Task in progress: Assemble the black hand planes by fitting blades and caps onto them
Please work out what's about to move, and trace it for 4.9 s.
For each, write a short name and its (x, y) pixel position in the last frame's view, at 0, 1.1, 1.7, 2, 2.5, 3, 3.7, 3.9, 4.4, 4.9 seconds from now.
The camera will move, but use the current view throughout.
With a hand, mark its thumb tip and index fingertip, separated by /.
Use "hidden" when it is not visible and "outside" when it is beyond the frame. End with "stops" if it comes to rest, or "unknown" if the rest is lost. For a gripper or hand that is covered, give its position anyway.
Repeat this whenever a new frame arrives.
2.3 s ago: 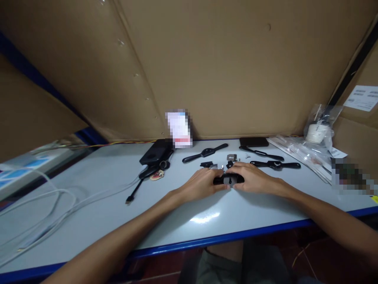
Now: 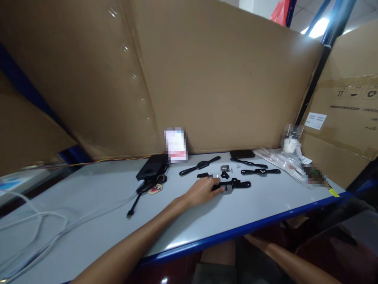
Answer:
small black plane cap: (224, 174) (224, 174) (224, 174) (224, 175) (227, 177) (226, 185) stops
small silver thumbscrew: (232, 170) (232, 170) (232, 170) (232, 170) (232, 170) (232, 170) (232, 170) (232, 170) (233, 168) (226, 181)

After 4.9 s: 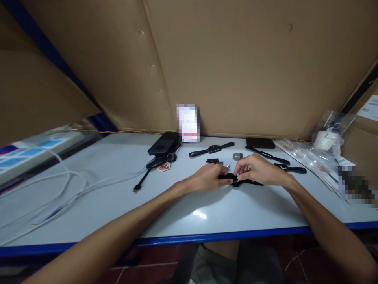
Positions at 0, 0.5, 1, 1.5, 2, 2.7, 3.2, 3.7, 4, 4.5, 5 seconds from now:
small silver thumbscrew: (237, 175) (238, 179) (237, 180) (233, 180) (232, 181) (238, 179) stops
left hand: (232, 181)/(224, 184) (231, 180)/(224, 184) (232, 180)/(226, 182) (231, 180)/(227, 182) (232, 181)/(227, 181) (236, 188)/(227, 177) stops
right hand: (239, 177)/(235, 178) (240, 181)/(238, 179) (244, 181)/(238, 181) (242, 176)/(235, 183) (238, 177)/(235, 182) (243, 174)/(242, 179) (243, 180)/(240, 184) (242, 177)/(239, 183) (239, 178)/(234, 183) (241, 173)/(239, 177) (244, 176)/(242, 180)

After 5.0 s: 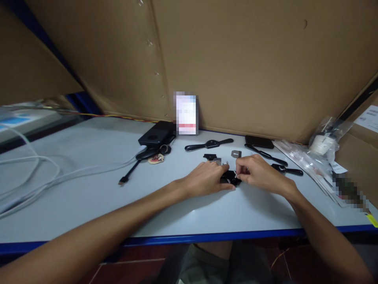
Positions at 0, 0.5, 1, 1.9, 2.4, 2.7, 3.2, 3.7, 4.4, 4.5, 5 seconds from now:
small black plane cap: (235, 181) (234, 180) (232, 179) stops
small silver thumbscrew: (237, 177) (235, 177) (234, 178) (230, 176) (228, 175) hidden hidden hidden hidden hidden hidden
right hand: (243, 175)/(242, 179) (244, 176)/(236, 180) (239, 177)/(236, 183) (237, 181)/(235, 180) (235, 173)/(234, 175) (236, 175)/(236, 180) (235, 178)/(234, 179) (236, 175)/(242, 185) (236, 176)/(242, 186) (238, 174)/(243, 183) (240, 175)/(244, 183)

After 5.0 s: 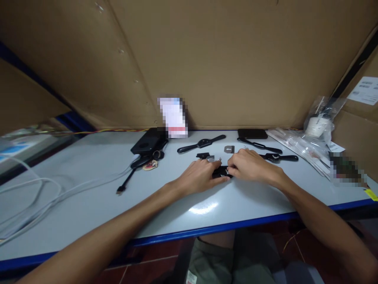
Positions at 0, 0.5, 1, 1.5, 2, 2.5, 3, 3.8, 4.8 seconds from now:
black two-handled hand plane: (224, 171) (221, 171) (224, 171) (229, 170) (229, 170) (242, 177) (286, 170) stops
black two-handled hand plane: (259, 146) (259, 146) (259, 146) (259, 146) (259, 146) (259, 146) (259, 146) (248, 134) (237, 179)
small black plane cap: (227, 174) (222, 173) (227, 173) (227, 172) (227, 173) (244, 179) (286, 171) stops
small silver thumbscrew: hidden hidden hidden (227, 172) (226, 173) (255, 172) (286, 171) stops
left hand: (226, 177)/(218, 171) (225, 176)/(218, 171) (228, 177)/(218, 171) (228, 175)/(217, 174) (228, 175)/(215, 176) (233, 185)/(237, 170) (211, 162)/(225, 159) (214, 149)/(215, 137) (225, 182)/(218, 184)
right hand: (233, 168)/(236, 176) (230, 171)/(235, 178) (232, 171)/(237, 177) (234, 147)/(235, 155) (267, 141)/(266, 141) (247, 182)/(243, 174) (272, 143)/(269, 141) (264, 144)/(262, 145) (267, 160)/(262, 152)

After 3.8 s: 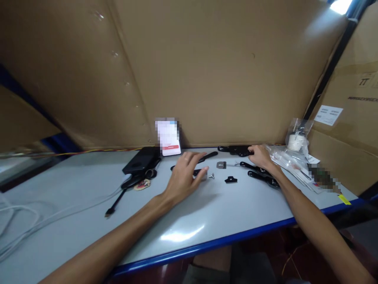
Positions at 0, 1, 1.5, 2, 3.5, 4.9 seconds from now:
black two-handled hand plane: (238, 150) (228, 192) (229, 192) (226, 194) (224, 189) (222, 186)
black hand plane with fitted blade: (261, 170) (261, 170) (240, 165) (244, 158) stops
slotted steel blade: (221, 165) (221, 165) (221, 165) (221, 165) (227, 171) (222, 189)
left hand: (207, 166)/(208, 154) (217, 197)/(210, 200) (218, 197)/(210, 200) (218, 198)/(206, 203) (216, 192)/(208, 194) (219, 195)/(211, 187)
right hand: (252, 158)/(251, 159) (256, 173)/(251, 166) (236, 169)/(230, 162) (231, 165)/(225, 163) (227, 175)/(227, 173) (224, 179)/(219, 182)

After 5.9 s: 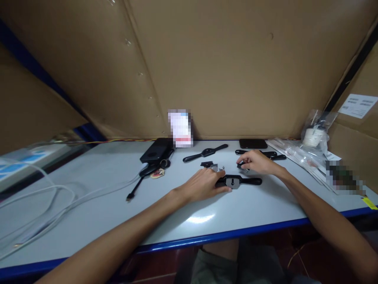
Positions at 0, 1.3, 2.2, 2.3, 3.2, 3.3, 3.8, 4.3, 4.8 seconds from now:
black two-handled hand plane: (233, 181) (230, 180) (232, 179) (232, 179) (228, 180) stops
small black plane cap: (242, 165) (231, 182) (232, 182) (232, 182) (230, 183) (229, 183) stops
small silver thumbscrew: (239, 162) (239, 162) (240, 161) (239, 161) (229, 180) (227, 181) (227, 180) (231, 179) (231, 179)
right hand: (242, 167)/(235, 165) (237, 179)/(238, 179) (241, 162)/(238, 163) (241, 161)/(239, 162) (234, 178)/(232, 185) (232, 178)/(231, 186) (232, 179)/(225, 178) (236, 183)/(227, 182) (232, 179)/(235, 184)

